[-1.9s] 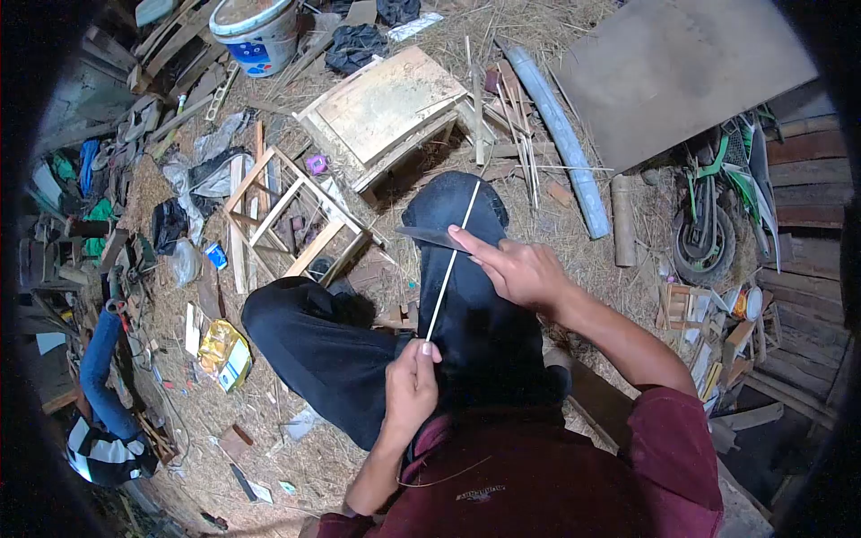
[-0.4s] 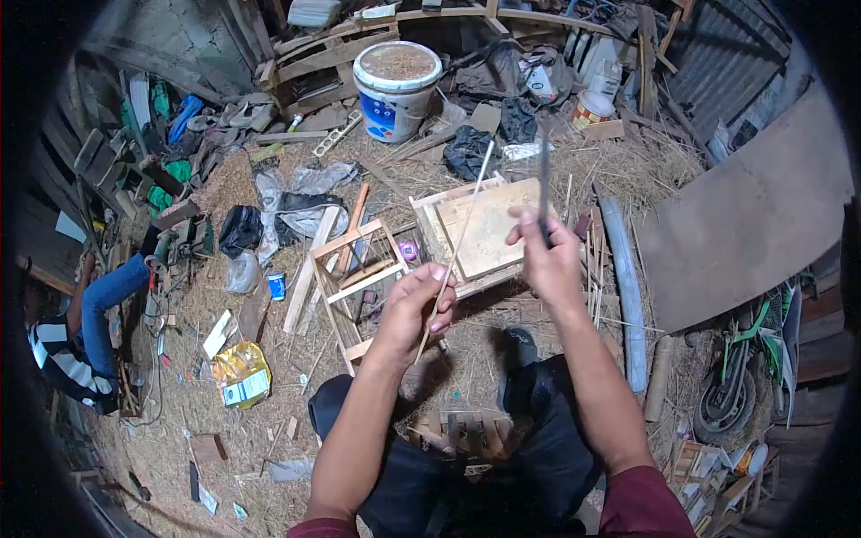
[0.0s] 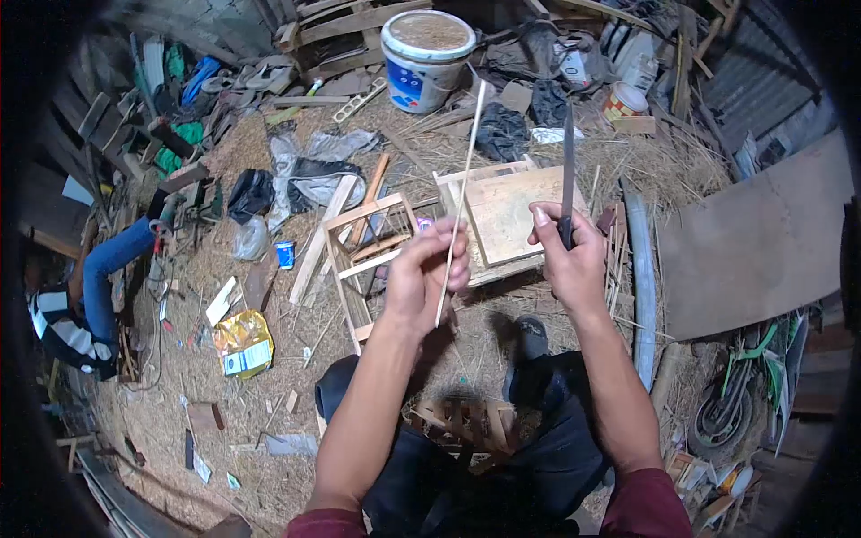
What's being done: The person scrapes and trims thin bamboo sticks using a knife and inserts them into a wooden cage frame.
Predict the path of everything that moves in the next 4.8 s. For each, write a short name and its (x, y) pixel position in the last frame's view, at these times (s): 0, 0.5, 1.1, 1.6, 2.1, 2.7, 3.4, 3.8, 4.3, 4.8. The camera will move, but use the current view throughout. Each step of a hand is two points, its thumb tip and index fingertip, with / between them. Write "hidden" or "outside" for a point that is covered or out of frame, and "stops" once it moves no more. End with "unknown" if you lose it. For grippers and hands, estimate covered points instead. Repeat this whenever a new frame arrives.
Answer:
thin bamboo stick: (461, 202) (400, 186) (412, 205) (470, 199) (454, 215) (482, 214) (481, 215) (478, 217) (478, 215) (478, 223)
knife with black handle: (566, 199) (523, 216) (558, 214) (611, 200) (557, 213) (507, 246) (488, 237) (501, 229) (510, 239) (516, 226)
left hand: (445, 231)/(462, 225) (430, 215)/(433, 196) (385, 200)/(400, 193) (351, 203)/(364, 187) (400, 201)/(399, 193) (472, 212)/(472, 207) (471, 214)/(470, 211) (466, 218)/(466, 218) (472, 217)/(471, 215) (478, 223)/(474, 219)
right hand: (538, 216)/(533, 214) (497, 245)/(491, 254) (535, 221)/(521, 242) (594, 194)/(583, 214) (559, 216)/(560, 214) (515, 266)/(517, 260) (502, 252)/(505, 253) (509, 248)/(511, 249) (521, 261)/(522, 259) (522, 249)/(525, 237)

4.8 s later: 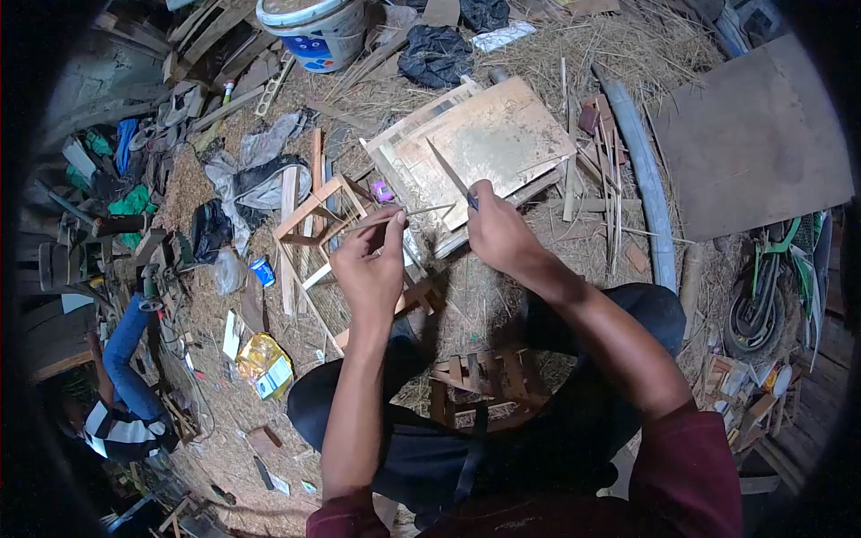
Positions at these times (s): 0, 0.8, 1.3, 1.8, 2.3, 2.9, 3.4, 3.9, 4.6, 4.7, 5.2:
thin bamboo stick: (400, 215) (400, 214) (395, 215) (391, 226) (398, 221) (388, 219) (397, 230) (394, 230) (352, 219) (347, 226) (327, 273)
knife with black handle: (461, 187) (455, 199) (456, 204) (440, 209) (460, 205) (479, 191) (425, 223) (443, 219) (478, 161) (469, 166) (460, 195)
left hand: (398, 218)/(394, 211) (396, 217)/(396, 209) (393, 217)/(393, 212) (399, 226)/(399, 217) (398, 223)/(396, 215) (378, 224)/(380, 218) (390, 233)/(392, 230) (390, 231)/(393, 228) (318, 223)/(327, 222) (327, 228)/(335, 228) (287, 255)/(292, 231)
right hand: (476, 214)/(477, 197) (488, 239)/(474, 205) (480, 237)/(471, 204) (469, 240)/(452, 209) (488, 240)/(473, 203) (484, 216)/(487, 188) (461, 260)/(441, 222) (468, 254)/(454, 219) (472, 182)/(463, 193) (460, 186)/(462, 211) (452, 217)/(459, 218)

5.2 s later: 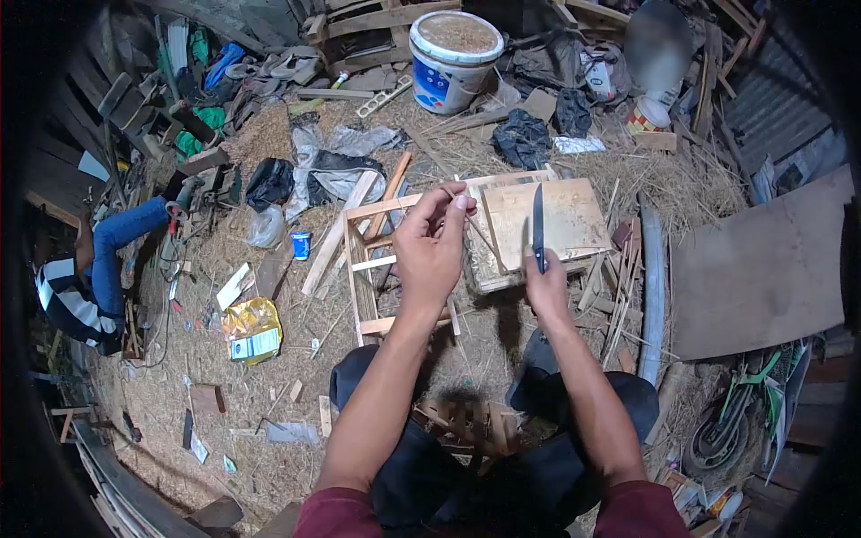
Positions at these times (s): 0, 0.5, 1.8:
thin bamboo stick: (476, 226) (488, 276) (579, 255)
knife with black handle: (538, 238) (569, 195) (663, 210)
left hand: (460, 199)/(463, 188) (493, 229)/(493, 223) (545, 286)/(552, 295)
right hand: (528, 250)/(528, 255) (546, 225)/(544, 233) (675, 213)/(640, 213)

